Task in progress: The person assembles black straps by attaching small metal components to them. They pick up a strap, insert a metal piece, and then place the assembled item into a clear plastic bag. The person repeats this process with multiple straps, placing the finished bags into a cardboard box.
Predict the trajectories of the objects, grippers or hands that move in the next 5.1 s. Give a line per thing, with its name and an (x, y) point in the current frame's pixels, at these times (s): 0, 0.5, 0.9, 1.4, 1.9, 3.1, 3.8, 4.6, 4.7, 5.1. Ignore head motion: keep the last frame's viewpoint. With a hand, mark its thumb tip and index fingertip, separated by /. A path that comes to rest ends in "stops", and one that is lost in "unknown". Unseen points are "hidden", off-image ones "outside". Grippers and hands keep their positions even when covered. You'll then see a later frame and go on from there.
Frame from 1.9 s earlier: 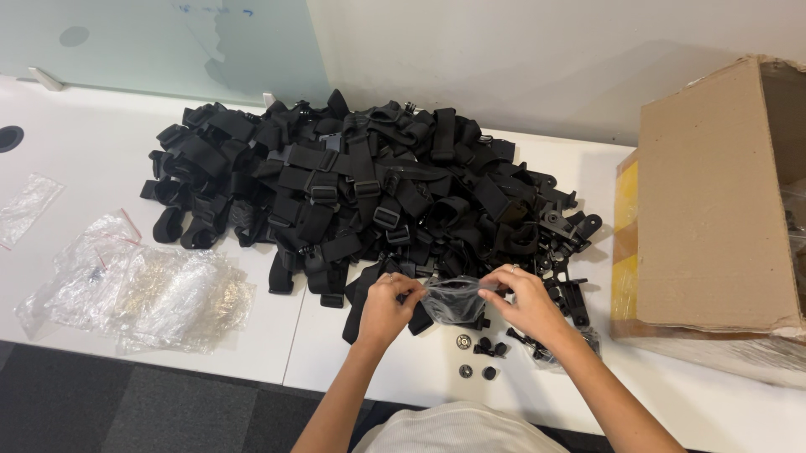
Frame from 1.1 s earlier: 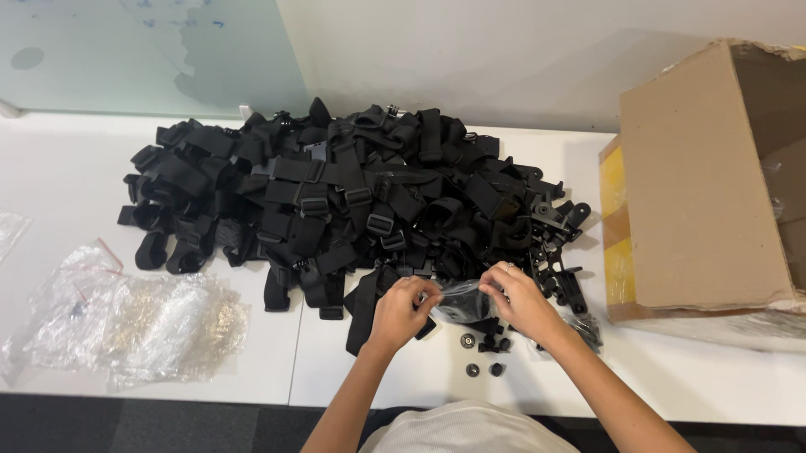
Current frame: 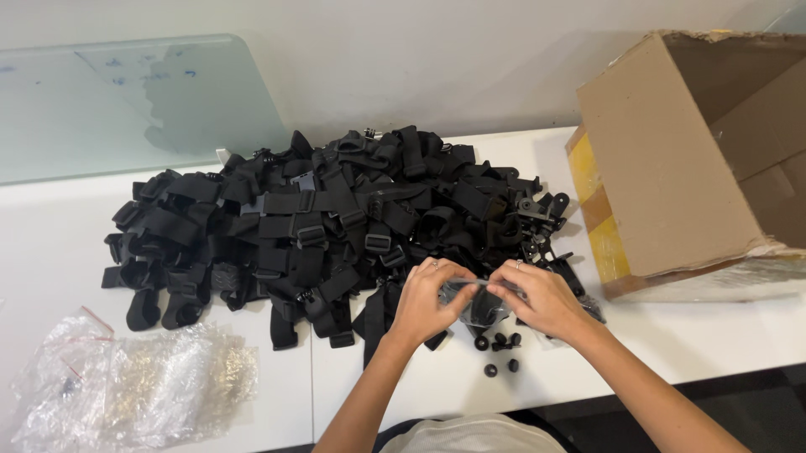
clear zip bag packed with a black strap: (479, 306) (575, 285) (723, 219) outside outside (788, 170) hidden hidden hidden hidden
clear zip bag: hidden hidden hidden hidden hidden hidden hidden (191, 367) (193, 366) (246, 323)
empty clear plastic bag: hidden hidden hidden hidden hidden hidden hidden (196, 369) (198, 368) (252, 334)
left hand: (473, 287)/(468, 283) (547, 260)/(542, 258) (664, 212)/(653, 215) outside (805, 117)/(772, 107) (469, 295)/(462, 295) (245, 382)/(206, 378) (220, 372)/(218, 366) (224, 373)/(220, 370) (225, 359)/(226, 352)
right hand: (491, 290)/(496, 285) (562, 270)/(566, 259) (684, 209)/(714, 204) outside (785, 182)/(756, 157) (671, 237)/(657, 217) (403, 322)/(392, 311) (368, 345)/(359, 333) (368, 346)/(358, 332) (349, 330)/(344, 305)

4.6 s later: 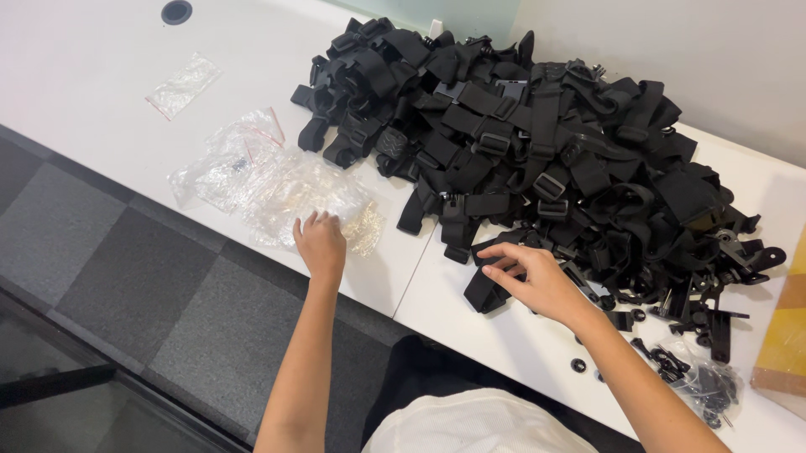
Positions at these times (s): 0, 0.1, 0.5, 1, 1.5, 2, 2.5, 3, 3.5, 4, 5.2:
clear zip bag: (317, 205) (320, 205) (398, 188) (432, 236) (479, 252) (532, 251) (630, 250) (701, 281) (714, 293) (731, 275) (561, 274)
empty clear plastic bag: (317, 210) (320, 210) (391, 202) (415, 246) (389, 248) (400, 256) stops
left hand: (335, 223)/(335, 217) (339, 225)/(337, 221) (369, 206)/(369, 203) (381, 248)/(377, 245) (355, 259)/(352, 256) (523, 269)/(522, 262) (601, 271)/(597, 260) (626, 265)/(616, 262) (657, 282)/(641, 281) (627, 280)/(621, 273) (498, 234)/(491, 219)
right hand: (486, 271)/(480, 256) (485, 271)/(480, 255) (473, 248)/(474, 226) (457, 247)/(455, 245) (506, 251)/(500, 242) (555, 260)/(558, 246) (597, 277)/(592, 259) (648, 289)/(646, 279) (658, 297)/(649, 280) (692, 289)/(696, 283) (585, 288)/(583, 279)

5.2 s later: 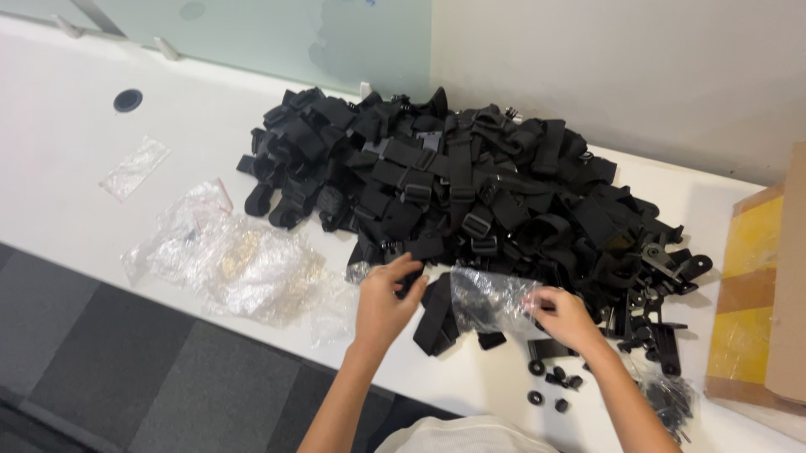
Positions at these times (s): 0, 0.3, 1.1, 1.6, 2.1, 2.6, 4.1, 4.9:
clear zip bag: (494, 302) (477, 307) stops
black strap with mount and buckle: hidden hidden (328, 117) (485, 210) (526, 268) (518, 291) (552, 311) (565, 312)
black thumb screw: (594, 367) (594, 367) (594, 367) (594, 367) (594, 367) (594, 367) (640, 315) (609, 304)
left hand: (424, 275)/(418, 261) (387, 205)/(358, 179) (335, 113)/(332, 110) (476, 253)/(490, 233) (525, 270)/(513, 284) (517, 278)/(523, 292) (550, 284)/(534, 303) (569, 286)/(574, 303)
right hand: (528, 308)/(527, 300) (546, 270)/(545, 265) (437, 212)/(434, 205) (481, 177)/(463, 184) (535, 273)/(526, 247) (594, 357)/(589, 341) (639, 326)/(659, 313) (637, 311)/(621, 308)

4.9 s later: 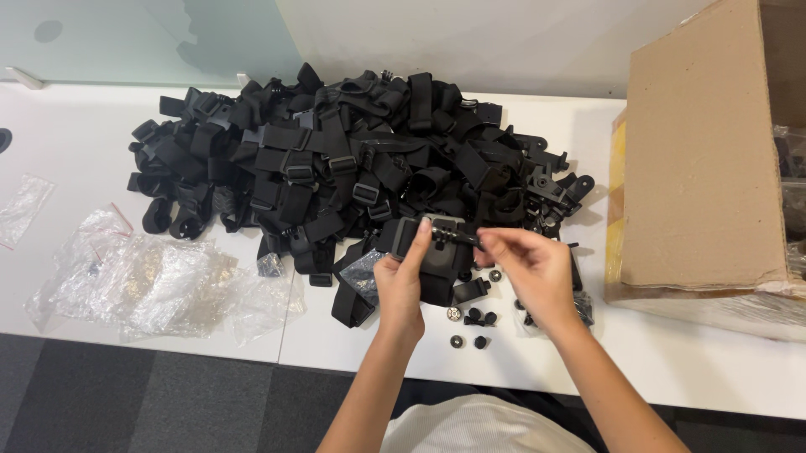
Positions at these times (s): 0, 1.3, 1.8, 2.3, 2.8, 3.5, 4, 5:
left hand: (424, 229)/(437, 244) (430, 215)/(439, 232) (430, 213)/(439, 232) (427, 215)/(437, 230) (429, 219)/(440, 245) (424, 223)/(435, 240) (426, 222)/(436, 242) (429, 229)/(431, 269)
right hand: (492, 237)/(483, 238) (492, 228)/(494, 222) (494, 227)/(486, 222) (492, 228)/(486, 231) (486, 225)/(481, 227) (477, 253)/(481, 232) (485, 227)/(474, 250) (484, 240)/(478, 267)

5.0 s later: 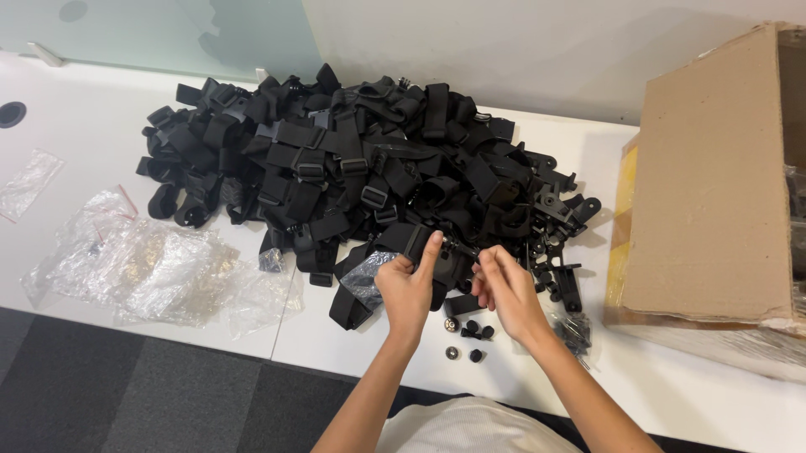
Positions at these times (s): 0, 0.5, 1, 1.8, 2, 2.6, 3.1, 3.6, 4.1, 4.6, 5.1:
clear zip bag: (368, 278) (368, 278) (368, 278) (368, 278) (368, 278) (368, 278) (380, 272) (420, 279) (421, 302) (435, 306) (434, 298)
black strap with mount and buckle: (431, 258) (451, 246) (493, 257) (485, 263) (484, 264) (480, 288) (482, 284) (473, 257) (459, 285) (455, 292) (449, 292)
left hand: (436, 238)/(434, 277) (459, 264)/(452, 241) (472, 286)/(467, 238) (483, 264)/(468, 220) (466, 253)/(464, 223) (445, 303)/(465, 295) (420, 294)/(390, 227) (436, 303)/(412, 231) (459, 325)/(441, 244) (476, 322)/(454, 244) (427, 283)/(425, 279)
right hand: (489, 253)/(481, 279) (505, 246)/(465, 240) (532, 242)/(475, 243) (489, 255)/(499, 233) (493, 248)/(498, 229) (500, 255)/(469, 266) (497, 270)/(483, 274) (481, 258)/(487, 241) (466, 266)/(455, 257) (447, 278)/(459, 260) (466, 282)/(454, 260)

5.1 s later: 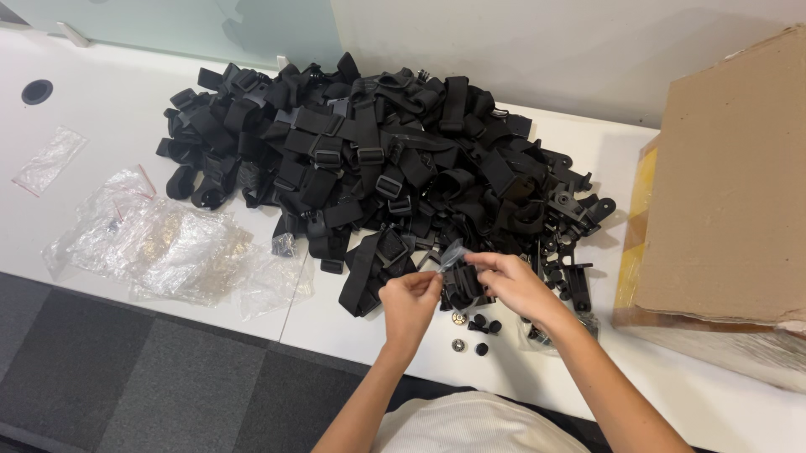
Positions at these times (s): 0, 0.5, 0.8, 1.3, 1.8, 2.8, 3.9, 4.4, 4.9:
clear zip bag: (458, 279) (448, 290) (440, 307) (431, 303) (436, 305) (443, 306) (446, 305) (447, 304) (459, 295)
black strap with mount and buckle: (461, 286) (450, 291) (443, 310) (433, 301) (438, 304) (445, 307) (449, 307) (449, 306) (460, 296)
left hand: (440, 276)/(437, 271) (425, 294)/(422, 287) (426, 297)/(417, 287) (401, 285)/(397, 282) (407, 296)/(403, 290) (416, 302)/(411, 288) (425, 300)/(421, 298) (434, 301)/(432, 299) (450, 291)/(447, 290)
right hand: (478, 276)/(467, 255) (478, 280)/(466, 268) (454, 297)/(438, 293) (461, 324)/(467, 316) (468, 307)/(462, 299) (473, 292)/(475, 288) (460, 294)/(464, 289) stops

